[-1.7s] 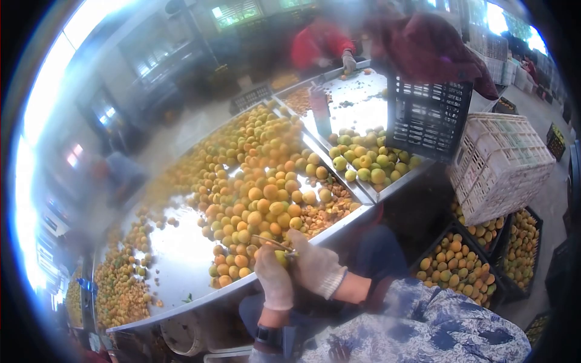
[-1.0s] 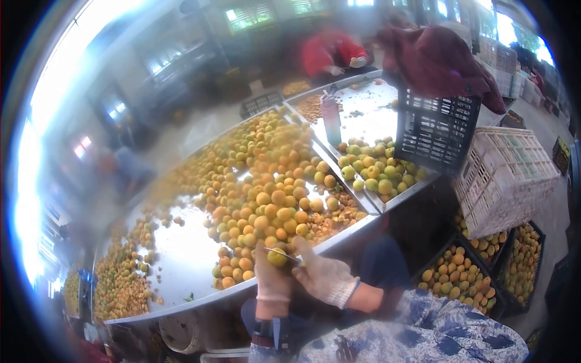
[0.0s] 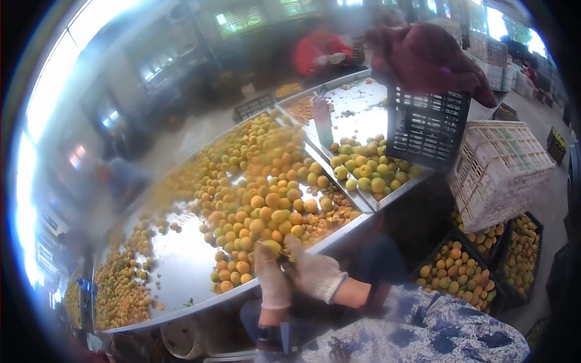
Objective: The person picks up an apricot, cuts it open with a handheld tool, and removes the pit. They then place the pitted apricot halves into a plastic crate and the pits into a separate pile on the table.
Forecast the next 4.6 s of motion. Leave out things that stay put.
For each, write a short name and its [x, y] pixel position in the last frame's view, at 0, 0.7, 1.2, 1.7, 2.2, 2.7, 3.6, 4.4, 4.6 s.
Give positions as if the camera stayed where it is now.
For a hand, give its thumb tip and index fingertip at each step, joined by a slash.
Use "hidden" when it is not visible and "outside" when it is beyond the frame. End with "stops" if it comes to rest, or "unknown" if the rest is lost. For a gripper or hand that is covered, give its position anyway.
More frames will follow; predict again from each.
red-handled pitting knife: [287, 257] [293, 265] [299, 260] [305, 256] hidden hidden [327, 208] [327, 207] [342, 211]
yellow apricot: [271, 250] [280, 258] [298, 257] [303, 253] [288, 258] [289, 259] [292, 269] [319, 284] [317, 287]
left hand: [261, 247]/[272, 236] [269, 253]/[278, 252] [308, 263]/[301, 254] [300, 261]/[298, 253] [280, 253]/[289, 254] [278, 248]/[279, 250] [269, 251]/[297, 256] [312, 263]/[321, 274] [308, 262]/[320, 277]
right hand: [288, 269]/[292, 236] [293, 275]/[299, 244] [299, 269]/[296, 262] [300, 273]/[299, 268] [295, 267]/[282, 245] [294, 267]/[289, 252] [317, 204]/[306, 213] [316, 220]/[307, 229] [343, 193]/[329, 212]

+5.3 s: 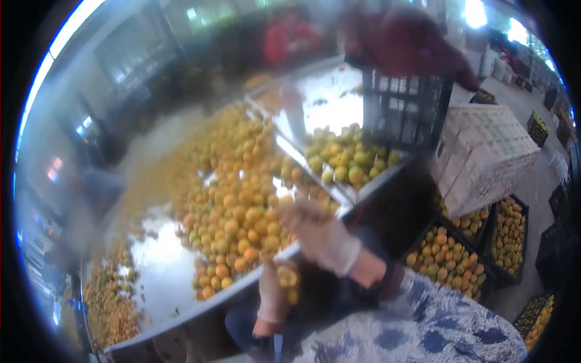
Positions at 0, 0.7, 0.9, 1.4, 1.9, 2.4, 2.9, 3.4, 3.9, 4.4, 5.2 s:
red-handled pitting knife: [292, 256] [273, 288] [284, 283] [319, 238] [340, 231] [327, 237] [327, 239] [322, 231] [293, 212] [287, 196] [293, 198]
yellow apricot: [287, 277] [260, 278] [251, 278] [194, 347] [216, 345] outside outside hidden hidden hidden hidden
left hand: [260, 258]/[284, 263] [249, 264]/[263, 261] [225, 264]/[245, 263] [175, 342]/[183, 340] [201, 343]/[208, 339] outside [215, 362]/[222, 359] [215, 350]/[219, 349] [196, 290]/[196, 286] [210, 229]/[206, 227] [227, 241]/[216, 229]
right hand: [289, 228]/[281, 218] [260, 289]/[261, 279] [265, 278]/[263, 272] [306, 211]/[307, 211] [329, 208]/[331, 210] [314, 210]/[312, 212] [314, 211]/[315, 214] [313, 214]/[316, 217] [286, 203]/[282, 206] [286, 194]/[282, 198] [290, 192]/[287, 198]

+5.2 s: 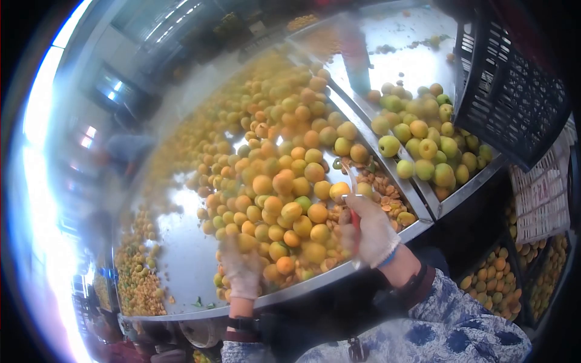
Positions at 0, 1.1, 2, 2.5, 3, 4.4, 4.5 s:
red-handled pitting knife: [354, 207] [367, 199] [374, 194] [318, 233] [313, 238] [305, 260] [311, 252]
green apricot: hidden [306, 205] [310, 201] [292, 244] [302, 247] [283, 252] [285, 247]
left hand: [255, 248]/[240, 232] [297, 224]/[295, 216] [305, 205]/[310, 190] [286, 244]/[295, 233] [308, 247]/[303, 230] [269, 243]/[283, 239] [281, 238]/[289, 230]
right hand: [351, 197]/[344, 204] [360, 188]/[361, 198] [365, 187]/[363, 199] [319, 240]/[317, 217] [316, 249]/[318, 218] [306, 273]/[302, 243] [312, 263]/[313, 237]

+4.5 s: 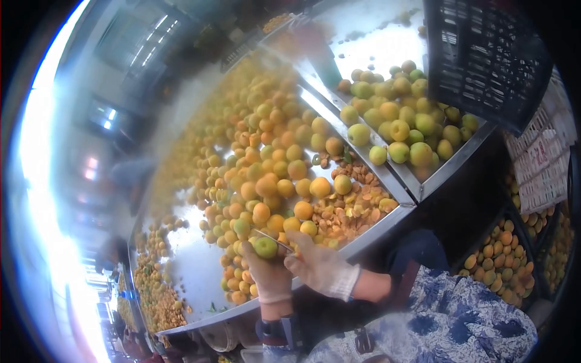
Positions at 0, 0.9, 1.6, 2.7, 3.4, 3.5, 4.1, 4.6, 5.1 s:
red-handled pitting knife: [290, 250] [295, 251] [291, 251] hidden [294, 254] [293, 252] [330, 221] [370, 184] [375, 184]
green apricot: [265, 247] [272, 240] [267, 238] [295, 248] [289, 253] [288, 250] [289, 252] [322, 256] [331, 258]
left hand: [260, 239]/[269, 231] [245, 235]/[272, 225] [248, 237]/[267, 224] [305, 251]/[292, 239] [292, 261]/[283, 243] [287, 256]/[280, 242] [269, 239]/[279, 225] [304, 239]/[324, 245] [321, 237]/[330, 242]
right hand: [290, 259]/[292, 234] [289, 258]/[298, 248] [291, 258]/[301, 252] [299, 258]/[302, 246] [299, 277]/[293, 272] [294, 270]/[292, 261] [298, 264]/[290, 232] [354, 179]/[346, 191] [355, 187]/[349, 197]

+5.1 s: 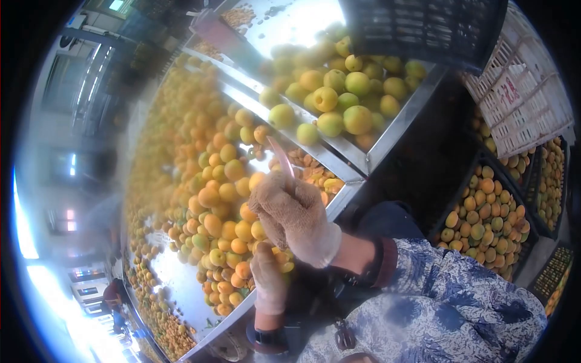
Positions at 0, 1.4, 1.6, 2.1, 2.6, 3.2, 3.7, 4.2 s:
red-handled pitting knife: [289, 180] [301, 178] [246, 211] [240, 264] [264, 227] [302, 172] [305, 202] [302, 213]
green apricot: [282, 260] [277, 270] [254, 265] [247, 278] hidden hidden hidden hidden
yellow-green apricot: [280, 174] [280, 174] [280, 174] [280, 174] hidden hidden [181, 323] [230, 333]
left hand: [261, 243]/[280, 241] [279, 247]/[273, 246] [236, 252]/[249, 251] [230, 258]/[222, 245] [229, 206]/[225, 193] [274, 184]/[277, 173] [180, 319]/[185, 315] [225, 331]/[229, 328]
right hand: [261, 191]/[260, 203] [293, 147]/[291, 168] [235, 224]/[238, 215] [240, 273]/[238, 260] [256, 195]/[256, 187] [278, 163]/[275, 162] [275, 168]/[273, 172] [277, 197]/[275, 194]

